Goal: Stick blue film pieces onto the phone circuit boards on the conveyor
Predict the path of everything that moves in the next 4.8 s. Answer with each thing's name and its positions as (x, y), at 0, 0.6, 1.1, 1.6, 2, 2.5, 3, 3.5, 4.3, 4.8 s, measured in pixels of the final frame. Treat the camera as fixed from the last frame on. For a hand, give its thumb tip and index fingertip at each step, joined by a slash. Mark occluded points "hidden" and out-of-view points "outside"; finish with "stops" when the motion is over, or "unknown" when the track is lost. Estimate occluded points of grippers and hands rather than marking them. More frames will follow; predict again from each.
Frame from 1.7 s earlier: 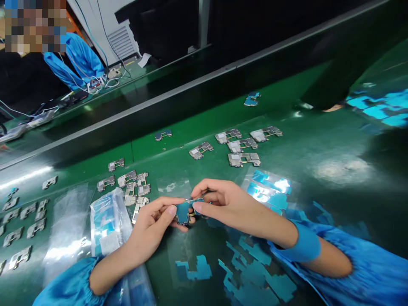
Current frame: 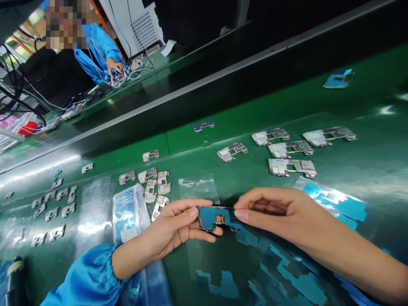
phone circuit board: (217, 218) (216, 220) (216, 220) (216, 221) (216, 220) (220, 219) (225, 219) (227, 220) (233, 249) (270, 241)
blue film piece: (213, 216) (213, 219) (212, 218) (213, 219) (213, 219) (216, 218) (220, 218) (223, 219) (228, 242) (264, 234)
left hand: (200, 210)/(211, 205) (201, 215)/(212, 206) (200, 215)/(212, 207) (201, 215)/(213, 208) (201, 214)/(212, 207) (204, 217)/(213, 209) (206, 216)/(214, 210) (208, 217)/(216, 211) (206, 220)/(211, 205) (235, 197)/(221, 198)
right hand: (230, 215)/(234, 216) (231, 222)/(235, 220) (232, 221)/(236, 221) (233, 222)/(235, 220) (232, 221)/(233, 218) (230, 215)/(232, 219) (232, 213)/(233, 218) (231, 211)/(230, 217) (205, 216)/(213, 215) (219, 199)/(217, 195)

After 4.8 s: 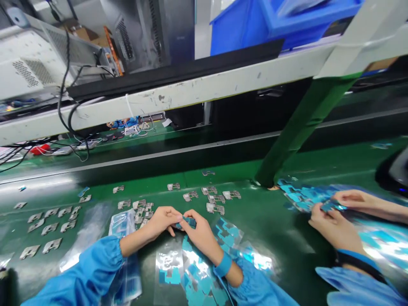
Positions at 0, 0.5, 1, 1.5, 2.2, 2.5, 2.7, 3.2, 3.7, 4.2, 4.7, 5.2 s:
phone circuit board: (186, 224) (169, 172) (181, 176) stops
blue film piece: (186, 223) (169, 172) (180, 176) stops
phone circuit board: (173, 186) (173, 186) (173, 186) (173, 186) (184, 173) (165, 217) (164, 238) (164, 243) (160, 250) (158, 250) (160, 235) (174, 216)
blue film piece: (171, 276) (171, 276) (171, 276) (171, 276) (171, 276) (171, 276) (171, 276) (173, 261) (172, 247) (171, 233) (171, 219) (186, 211)
clear plastic backing sheet: (170, 264) (170, 264) (170, 264) (170, 264) (170, 264) (170, 264) (168, 256) (175, 258) (171, 261) (169, 283) (178, 249) (178, 249)
left hand: (185, 216)/(181, 219) (171, 173)/(168, 167) (174, 180)/(175, 172) (180, 179)/(179, 172) (185, 177)/(183, 174) (162, 221)/(165, 224) (167, 286)/(169, 238) (168, 274)/(171, 243) (165, 267)/(171, 260) (165, 273)/(169, 248) (161, 244)/(162, 228) (173, 226)/(173, 210)
right hand: (179, 218)/(180, 217) (196, 205)/(197, 201) (200, 203)/(199, 203) (202, 202)/(201, 204) (207, 202)/(206, 204) (195, 236)/(192, 233) (173, 278)/(169, 257) (175, 266)/(174, 259) (160, 267)/(154, 268) (166, 267)/(161, 270) (178, 219)/(182, 214) (187, 210)/(192, 212)

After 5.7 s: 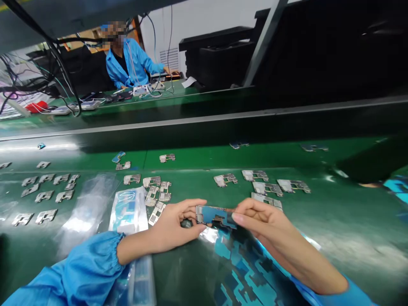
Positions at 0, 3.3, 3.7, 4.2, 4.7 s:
left hand: (205, 230)/(206, 203) (204, 220)/(195, 204) (205, 222)/(195, 203) (205, 229)/(202, 208) (206, 230)/(204, 211)
right hand: (231, 213)/(236, 218) (230, 227)/(222, 208) (227, 217)/(225, 210) (223, 214)/(224, 216) (224, 213)/(224, 218)

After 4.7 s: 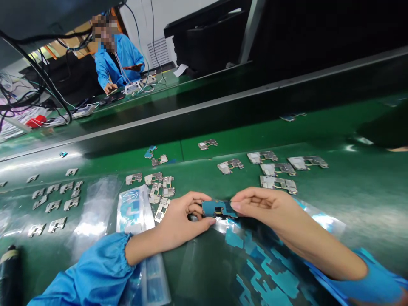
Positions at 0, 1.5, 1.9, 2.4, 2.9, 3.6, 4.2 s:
phone circuit board: (219, 209) (220, 211) (222, 211) (221, 212) (218, 210) (216, 211) (213, 214)
right hand: (231, 203)/(232, 207) (229, 206)/(231, 208) (232, 209)/(235, 211) (232, 206)/(234, 213) (229, 204)/(231, 214) (230, 205)/(232, 213) (231, 210)/(229, 217)

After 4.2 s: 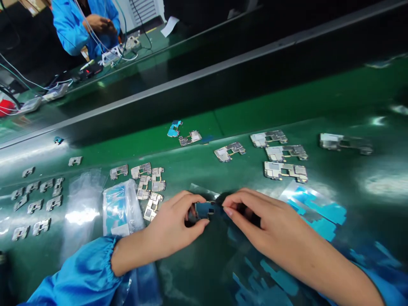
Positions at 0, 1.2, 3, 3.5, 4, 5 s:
phone circuit board: (207, 210) (215, 211) (216, 209) (216, 210) (215, 207) (215, 212)
blue film piece: (205, 209) (215, 208) (215, 206) (215, 207) (214, 204) (213, 208)
left hand: (203, 219)/(206, 205) (207, 222)/(211, 207) (207, 217)/(210, 208) (206, 218)/(209, 208) (207, 218)/(210, 208) (203, 219)/(209, 214)
right hand: (227, 207)/(225, 214) (225, 204)/(224, 209) (237, 226)/(222, 212) (240, 231)/(221, 210) (240, 220)/(221, 209) (228, 219)/(221, 214)

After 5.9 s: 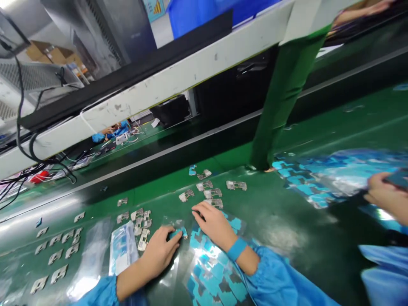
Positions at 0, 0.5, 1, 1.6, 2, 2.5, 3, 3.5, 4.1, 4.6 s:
phone circuit board: (178, 233) (172, 161) (183, 171) stops
blue film piece: (178, 232) (172, 162) (182, 172) stops
phone circuit board: (204, 174) (204, 174) (218, 172) (162, 290) outside hidden hidden hidden hidden hidden
clear plastic backing sheet: (171, 262) (171, 262) (171, 262) (171, 262) (171, 260) outside (92, 266) (108, 239) stops
sheet of blue film pieces: (210, 272) (210, 272) (210, 272) (210, 272) (210, 272) (210, 272) (210, 272) (211, 260) (214, 254) (164, 267)
left hand: (175, 245)/(182, 235) (186, 168)/(184, 163) (219, 173)/(216, 168) (160, 298)/(168, 272) outside outside (93, 257)/(85, 274) (114, 271)/(108, 271) (192, 298)/(185, 268) (153, 247)/(158, 228)
right hand: (190, 213)/(191, 211) (198, 208)/(193, 209) (209, 199)/(206, 197) (224, 233)/(229, 223) outside/(161, 304) outside (208, 270)/(228, 227) (216, 256)/(236, 221) (231, 245)/(244, 229) (249, 285)/(252, 251)

